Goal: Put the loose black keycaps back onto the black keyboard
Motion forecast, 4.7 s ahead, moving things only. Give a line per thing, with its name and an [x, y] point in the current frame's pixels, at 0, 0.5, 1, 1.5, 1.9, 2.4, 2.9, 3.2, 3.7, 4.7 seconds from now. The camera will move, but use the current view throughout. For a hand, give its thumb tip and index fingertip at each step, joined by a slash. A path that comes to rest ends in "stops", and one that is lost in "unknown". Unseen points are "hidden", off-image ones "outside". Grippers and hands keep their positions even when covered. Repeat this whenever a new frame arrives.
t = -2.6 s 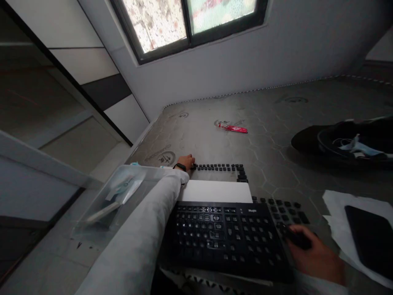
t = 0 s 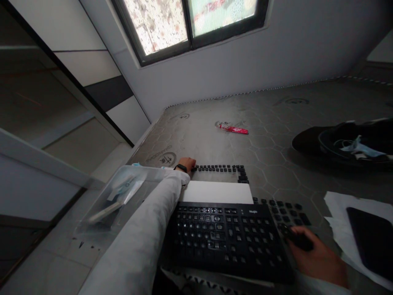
black keyboard: [219, 238] [219, 238] [219, 238] [219, 238] [219, 238] [219, 238] [219, 238] [219, 238] [219, 238] [204, 237]
black keycap puller tool: [298, 238] [298, 238] [298, 238] [299, 239] [298, 238] [298, 239] [298, 238] [298, 238] [298, 237] [286, 267]
left hand: [195, 168]/[193, 165] [196, 167]/[194, 164] [193, 164]/[192, 161] [195, 171]/[190, 167] [193, 171]/[190, 168] [193, 171]/[192, 167] [193, 170]/[191, 166] [194, 170]/[191, 166] [196, 160]/[190, 162] [125, 260]/[123, 238]
right hand: [287, 230]/[290, 238] [287, 232]/[291, 238] [288, 233]/[291, 237] [288, 233]/[291, 237] [289, 233]/[291, 237] [287, 233]/[290, 237] [287, 232]/[290, 237] [287, 232]/[291, 238] [288, 232]/[290, 234] [259, 249]/[260, 246]

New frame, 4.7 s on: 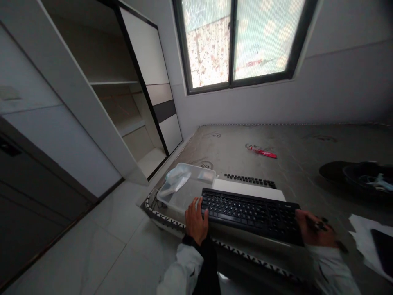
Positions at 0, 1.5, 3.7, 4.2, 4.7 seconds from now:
black keycap puller tool: [314, 223] [215, 184] [204, 191] [214, 185] [211, 185]
right hand: [297, 211]/[296, 217] [210, 174]/[211, 185] [197, 187]/[205, 193] [208, 178]/[212, 188] [209, 175]/[210, 187]

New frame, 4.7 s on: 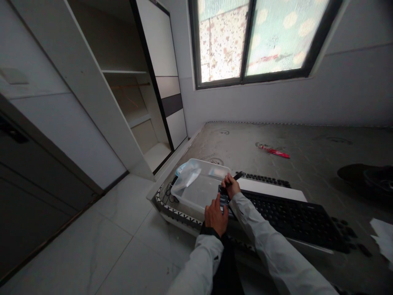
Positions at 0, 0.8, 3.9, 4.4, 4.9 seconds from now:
black keycap puller tool: [232, 181] [232, 182] [227, 178] [224, 184] [228, 188]
right hand: [230, 171]/[229, 183] [228, 172]/[229, 183] [219, 176]/[224, 184] [221, 186]/[224, 188] [229, 192]/[229, 190]

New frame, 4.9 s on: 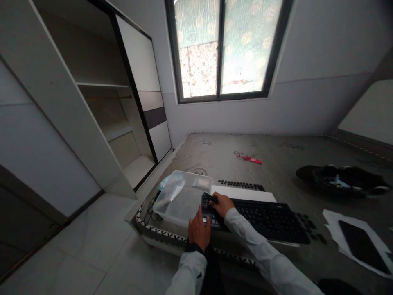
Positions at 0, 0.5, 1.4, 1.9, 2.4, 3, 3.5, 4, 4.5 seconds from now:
black keyboard: [252, 218] [255, 215] [261, 215] stops
black keycap puller tool: [211, 198] [246, 216] [240, 235] [240, 236] [241, 243] [241, 240] [239, 237] [241, 235] [255, 232]
left hand: [206, 217]/[201, 205] [208, 218]/[206, 206] [233, 242]/[233, 235] [230, 236]/[229, 229] [226, 235]/[228, 226] [227, 232]/[227, 226] [229, 234]/[227, 228] [226, 231]/[228, 223] [220, 226]/[220, 217]
right hand: [211, 202]/[212, 200] [250, 223]/[240, 212] [235, 239]/[235, 236] [234, 235]/[231, 230] [237, 244]/[231, 236] [241, 244]/[236, 237] [239, 243]/[234, 233] [242, 242]/[237, 234] [260, 236]/[252, 226]

